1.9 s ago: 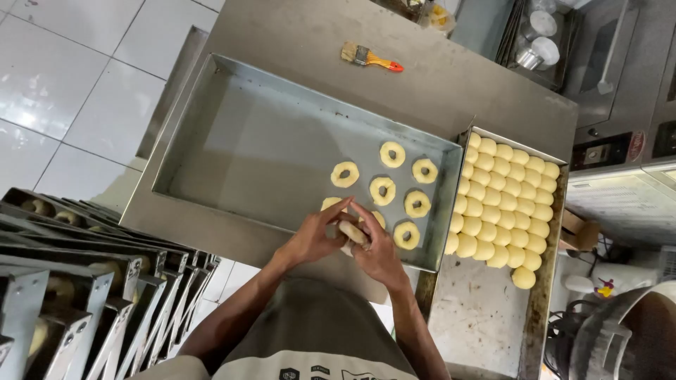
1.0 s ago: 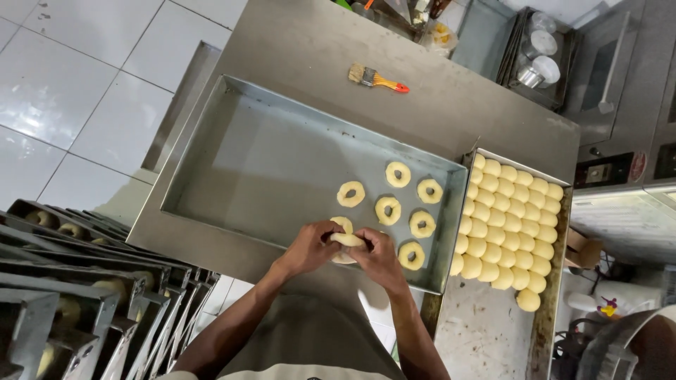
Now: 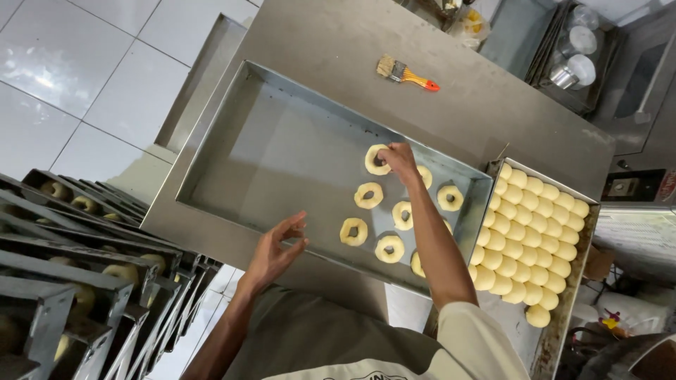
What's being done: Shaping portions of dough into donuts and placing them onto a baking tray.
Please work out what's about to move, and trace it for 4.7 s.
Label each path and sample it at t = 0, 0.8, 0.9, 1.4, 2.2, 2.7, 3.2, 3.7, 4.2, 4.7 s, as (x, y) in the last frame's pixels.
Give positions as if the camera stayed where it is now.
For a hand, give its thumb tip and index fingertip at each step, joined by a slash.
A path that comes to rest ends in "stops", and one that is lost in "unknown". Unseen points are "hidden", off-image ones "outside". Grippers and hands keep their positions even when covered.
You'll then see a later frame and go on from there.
pale yellow dough ring: (378, 159) (393, 175) stops
pale yellow dough portion: (538, 316) (538, 316) (538, 316) (538, 316) (532, 320) (495, 331) (398, 298) (395, 293) (403, 283) (400, 279)
left hand: (307, 241)/(303, 213) (327, 254)/(325, 228) (335, 259)/(336, 233) (378, 291)/(386, 267) (372, 286)/(375, 260) (386, 300)/(395, 281) (394, 296)/(395, 284) (391, 294)/(393, 283) (394, 289)/(400, 246) (389, 274)/(383, 233)
right hand: (379, 153)/(383, 158) (383, 196)/(396, 177) (406, 212)/(417, 197) (522, 323)/(520, 313) (542, 314)/(542, 320) (496, 325)/(504, 321) (393, 302)/(410, 273) (387, 295)/(416, 268) (396, 283)/(427, 260) (401, 280)/(413, 255)

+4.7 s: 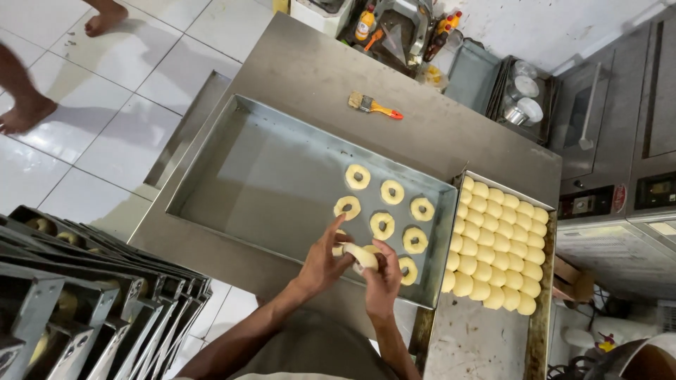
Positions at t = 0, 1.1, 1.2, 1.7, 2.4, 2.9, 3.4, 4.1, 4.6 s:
pale yellow dough portion: (360, 255) (355, 265) (355, 265) (350, 266) (346, 262) (342, 256) stops
left hand: (352, 256)/(342, 213) (351, 271)/(355, 233) (351, 275)/(358, 258) (344, 269)/(348, 252) (338, 265)/(341, 238) (333, 256)/(336, 225) (331, 256)/(342, 226) (332, 257)/(335, 246) (340, 261)/(343, 240)
right hand: (365, 263)/(375, 239) (350, 277)/(362, 231) (348, 276)/(358, 232) (346, 272)/(353, 248) (343, 268)/(347, 259) (343, 264)/(349, 240) (335, 267)/(336, 256) (342, 261)/(345, 242) (344, 258)/(342, 240)

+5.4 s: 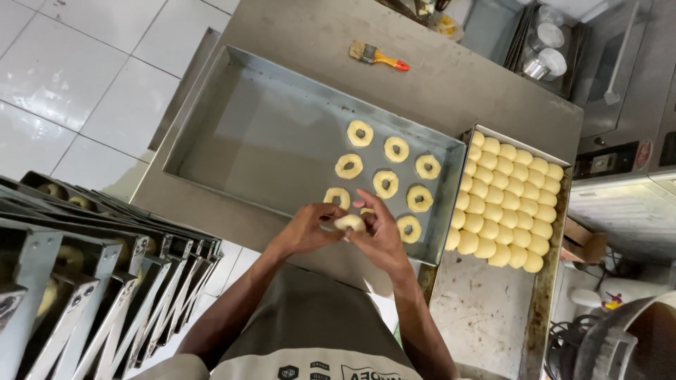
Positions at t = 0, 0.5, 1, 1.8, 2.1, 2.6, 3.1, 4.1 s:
pale yellow dough portion: (350, 224) (345, 230) (343, 230) (336, 214) (315, 202) (298, 194) stops
left hand: (344, 234)/(346, 219) (341, 234)/(346, 197) (339, 242)/(348, 215) (329, 220)/(333, 209) (298, 190)/(307, 190) (286, 189)/(288, 187) (290, 187)/(288, 168) (317, 206)/(314, 189)
right hand: (348, 232)/(360, 192) (341, 241)/(336, 202) (342, 237)/(341, 195) (337, 217)/(341, 212) (329, 198)/(321, 191) (304, 188)/(305, 184) (330, 199)/(329, 186) (521, 238)/(533, 248)

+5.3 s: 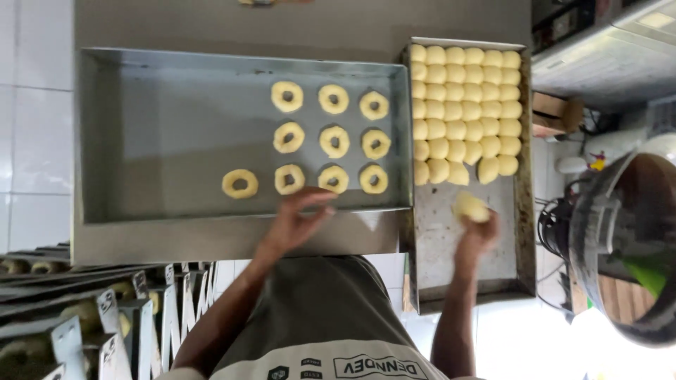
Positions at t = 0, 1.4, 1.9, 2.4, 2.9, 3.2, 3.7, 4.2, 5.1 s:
pale yellow dough portion: (470, 208) (290, 202) (284, 216) (286, 219) (282, 223) (282, 224) (275, 230) (278, 225) (277, 218)
left hand: (332, 212)/(334, 196) (297, 211)/(291, 182) (282, 211)/(267, 175) (294, 228)/(280, 186) (288, 224)/(285, 203) (289, 227)/(272, 187) (284, 233)/(267, 188) (288, 226)/(281, 192) (294, 228)/(282, 188)
right hand: (463, 214)/(475, 207) (306, 208)/(310, 180) (315, 224)/(305, 185) (304, 221)/(296, 202) (299, 222)/(291, 198) (294, 223)/(284, 198) (291, 229)/(284, 209) (293, 226)/(282, 205) (297, 224)/(292, 181)

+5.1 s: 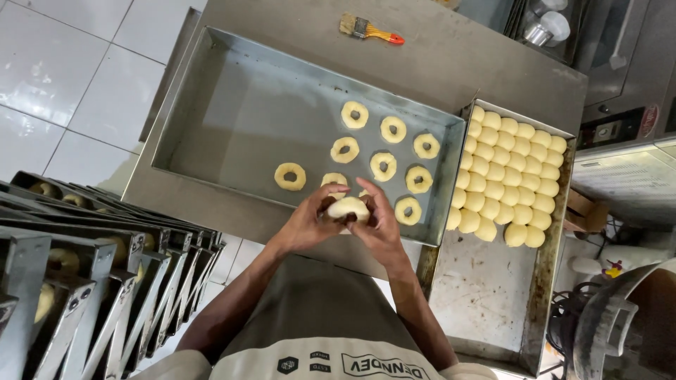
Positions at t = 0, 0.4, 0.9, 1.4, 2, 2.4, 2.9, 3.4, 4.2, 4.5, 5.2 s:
pale yellow dough portion: (348, 209) (346, 213) (351, 215) (351, 215) (349, 213) (344, 216) (342, 212) (318, 146) (311, 146) stops
left hand: (347, 226)/(347, 187) (342, 225)/(342, 197) (342, 221)/(345, 196) (344, 224)/(352, 199) (346, 218)/(345, 198) (338, 222)/(336, 212) (338, 210)/(339, 197) (322, 142)/(322, 141) (303, 146)/(299, 122) (301, 147)/(295, 126) (303, 186)/(301, 171)
right hand: (349, 224)/(356, 184) (342, 222)/(344, 196) (347, 221)/(347, 209) (346, 224)/(353, 189) (352, 219)/(357, 189) (346, 220)/(348, 210) (346, 220)/(345, 204) (373, 229)/(380, 210) (465, 240)/(473, 230) (477, 252)/(487, 244) (472, 214)/(487, 214)

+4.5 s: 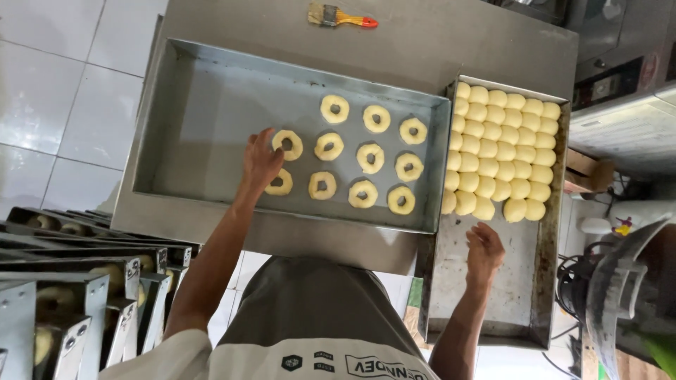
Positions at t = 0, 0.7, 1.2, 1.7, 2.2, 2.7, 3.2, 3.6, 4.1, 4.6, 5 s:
pale yellow dough portion: (483, 209) (484, 208) (489, 207) (498, 241) (484, 241) (354, 225) (358, 208) (353, 212) (352, 217) (350, 220) (349, 226)
left hand: (278, 149)/(269, 128) (283, 191)/(279, 175) (315, 194)/(314, 177) (326, 196)/(327, 180) (365, 225)/(371, 214) (357, 220)/(360, 209) (355, 212)/(344, 183) (359, 219)/(350, 189) (351, 222)/(353, 205) (338, 219)/(348, 193) (344, 234)/(353, 212)
right hand: (472, 233)/(481, 224) (465, 193)/(481, 191) (488, 196)/(494, 197) (507, 244)/(513, 243) (487, 244)/(502, 235) (352, 239)/(354, 206) (362, 217)/(372, 199) (351, 226)/(357, 203) (356, 221)/(364, 194) (357, 228)/(361, 197) (350, 235)/(352, 201)

